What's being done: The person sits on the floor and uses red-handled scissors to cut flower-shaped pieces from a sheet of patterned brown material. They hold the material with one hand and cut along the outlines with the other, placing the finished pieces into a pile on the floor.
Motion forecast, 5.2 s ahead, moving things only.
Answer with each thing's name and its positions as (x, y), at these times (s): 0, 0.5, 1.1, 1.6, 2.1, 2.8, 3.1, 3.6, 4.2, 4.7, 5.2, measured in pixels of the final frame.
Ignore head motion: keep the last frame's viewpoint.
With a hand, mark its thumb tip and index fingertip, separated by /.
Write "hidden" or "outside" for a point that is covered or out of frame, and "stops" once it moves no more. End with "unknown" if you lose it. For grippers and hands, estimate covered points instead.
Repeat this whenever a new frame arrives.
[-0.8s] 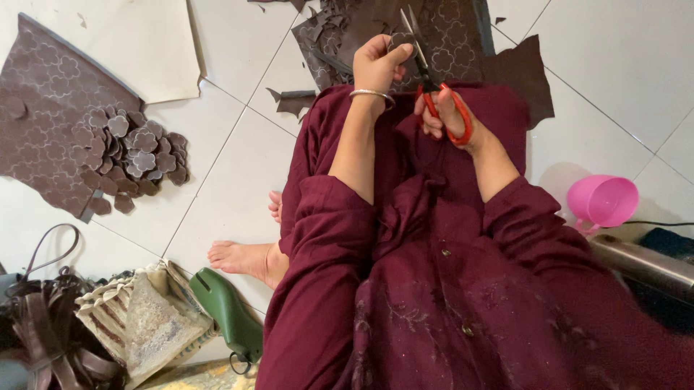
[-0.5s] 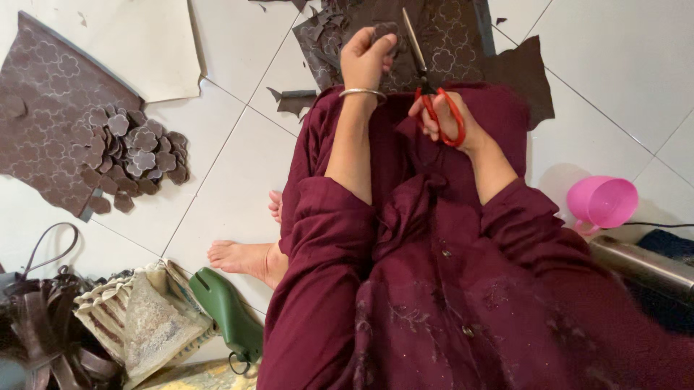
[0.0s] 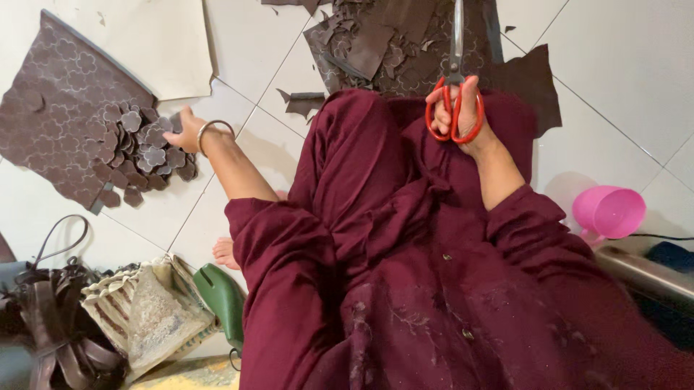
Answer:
red-handled scissors: (455, 76) (464, 72) (462, 70) (459, 70) (465, 68) (433, 80) (435, 78) stops
brown flower-shaped cutout: hidden hidden hidden hidden (417, 78) (402, 43) (408, 40) (415, 40) (411, 37) stops
left hand: (183, 104)/(163, 116) (414, 48)/(417, 39) (393, 37)/(391, 26) (399, 53)/(397, 44) (429, 81)/(426, 59) (418, 36)/(409, 14) (420, 36)/(413, 16) (426, 40)/(420, 20) (422, 37)/(415, 17) (417, 34)/(409, 14) (419, 35)/(409, 15)
right hand: (480, 73)/(428, 100) (492, 63)/(433, 91) (475, 69)/(426, 86) (457, 69)/(425, 86) (446, 82)/(437, 82) (428, 104)/(412, 90) (434, 105)/(413, 94) (441, 100)/(415, 95) (453, 99)/(419, 105) (454, 98)/(424, 109) (448, 96)/(424, 108)

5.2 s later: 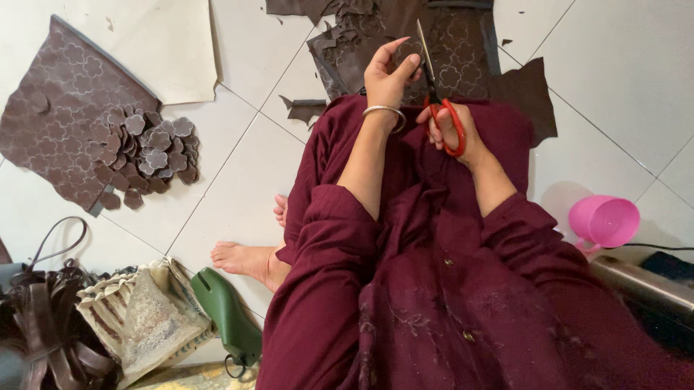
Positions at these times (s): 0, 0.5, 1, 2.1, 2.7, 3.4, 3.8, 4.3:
right hand: (446, 110)/(422, 122) (448, 112)/(411, 115) (449, 113)/(411, 116) (448, 112)/(408, 115) (451, 112)/(407, 115) (452, 113)/(425, 128) stops

